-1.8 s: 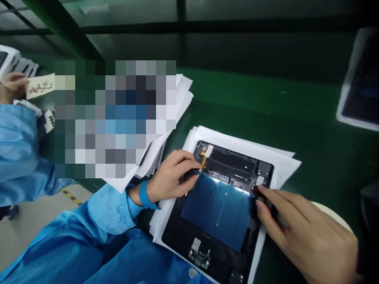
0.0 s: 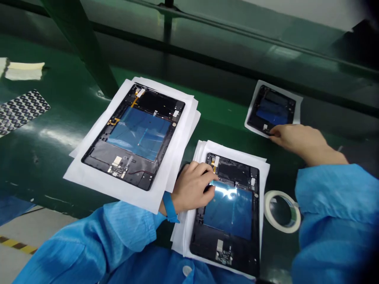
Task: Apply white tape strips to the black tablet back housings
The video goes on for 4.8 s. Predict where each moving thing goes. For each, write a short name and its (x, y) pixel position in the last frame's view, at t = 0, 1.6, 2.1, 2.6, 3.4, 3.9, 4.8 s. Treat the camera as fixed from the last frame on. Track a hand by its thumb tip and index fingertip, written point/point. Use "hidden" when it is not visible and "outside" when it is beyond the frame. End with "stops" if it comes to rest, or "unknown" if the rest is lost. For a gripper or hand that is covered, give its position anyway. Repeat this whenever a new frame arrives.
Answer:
black tablet back housing on white sheet: (273, 111) (229, 202) (229, 199) (231, 205) stops
white tape strip: hidden hidden outside (302, 221) (225, 153) stops
left hand: (212, 186)/(217, 183) (214, 169)/(211, 152) (216, 167)/(213, 152) (220, 172)/(225, 161) (223, 174)/(222, 159) (224, 172)/(223, 160) (224, 171)/(221, 163)
right hand: (263, 134)/(272, 133) (269, 265)/(253, 257) outside (288, 218)/(293, 214) (229, 157)/(228, 153) (233, 155)/(230, 153) (229, 158)/(229, 155)

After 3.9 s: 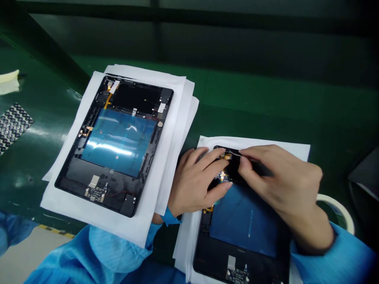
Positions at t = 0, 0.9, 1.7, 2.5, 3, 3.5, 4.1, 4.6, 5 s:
white tape strip: outside outside outside outside outside outside (284, 194) (281, 202) (280, 202)
left hand: (232, 184)/(231, 164) (231, 182)/(228, 167) (230, 182)/(228, 168) (226, 173)/(231, 158) (234, 172)/(238, 155) (238, 181)/(245, 165) (317, 189)/(290, 186) (301, 184)/(287, 187) (295, 182)/(284, 186)
right hand: (244, 158)/(240, 156) (240, 160)/(238, 158) (236, 162)/(232, 155) (272, 192)/(256, 175) outside unknown

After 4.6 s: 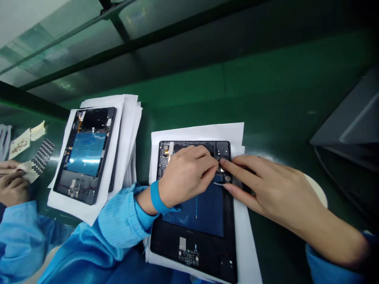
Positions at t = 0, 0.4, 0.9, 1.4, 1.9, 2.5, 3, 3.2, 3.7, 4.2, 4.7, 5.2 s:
white tape strip: (219, 184) (216, 184) (217, 162) (217, 160) (217, 159) (216, 161) (225, 158) (218, 157) (219, 158) (218, 158) (217, 158) (220, 161)
right hand: (227, 180)/(225, 164) (225, 181)/(223, 166) (230, 166)/(229, 158) (230, 165)/(227, 157) (230, 165)/(227, 159) (225, 165)/(224, 162) (238, 167)/(231, 161) (230, 164)/(225, 161) (230, 165)/(226, 163) (225, 165)/(225, 165) (223, 167)/(224, 166) (226, 169)/(223, 164)

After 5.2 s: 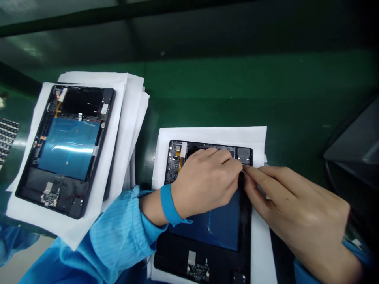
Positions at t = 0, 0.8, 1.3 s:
left hand: (236, 171)/(230, 177) (238, 179)/(235, 181) (153, 215)/(149, 188)
right hand: (249, 178)/(247, 172) (248, 195)/(253, 169) (257, 207)/(268, 192)

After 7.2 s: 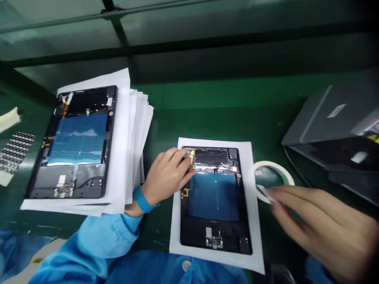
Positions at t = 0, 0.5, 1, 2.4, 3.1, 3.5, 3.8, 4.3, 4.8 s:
white tape strip: (359, 157) hidden hidden (358, 146) (246, 166) (245, 171) (248, 170) (243, 172) (243, 179)
left hand: (193, 170)/(190, 160) (193, 170)/(191, 158) (191, 168)/(190, 159) (191, 164)/(195, 153) (209, 173)/(205, 164) (232, 168)/(225, 170) (234, 165)/(228, 168) (236, 164)/(230, 167) (235, 170)/(231, 166)

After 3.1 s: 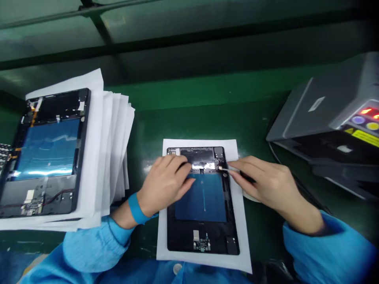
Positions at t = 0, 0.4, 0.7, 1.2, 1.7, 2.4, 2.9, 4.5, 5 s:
black tablet back housing on white sheet: (200, 199) (200, 199) (200, 199) (200, 199) (200, 199) (200, 199) (200, 199) (205, 205) (153, 237)
white tape strip: (225, 169) (225, 174) (228, 173) (224, 175) (224, 181) (219, 156) (217, 156) hidden hidden
left hand: (192, 176)/(189, 167) (216, 169)/(210, 171) (218, 166)/(213, 169) (220, 165)/(215, 168) (218, 172)/(216, 167) (215, 169)/(215, 167) (215, 169)/(214, 168) (159, 223)/(165, 199) unknown
right hand: (233, 173)/(230, 168) (229, 175)/(225, 164) (229, 175)/(226, 164) (227, 176)/(225, 164) (226, 180)/(224, 165) (228, 163)/(228, 155) (226, 164)/(227, 157) (222, 181)/(222, 168) unknown

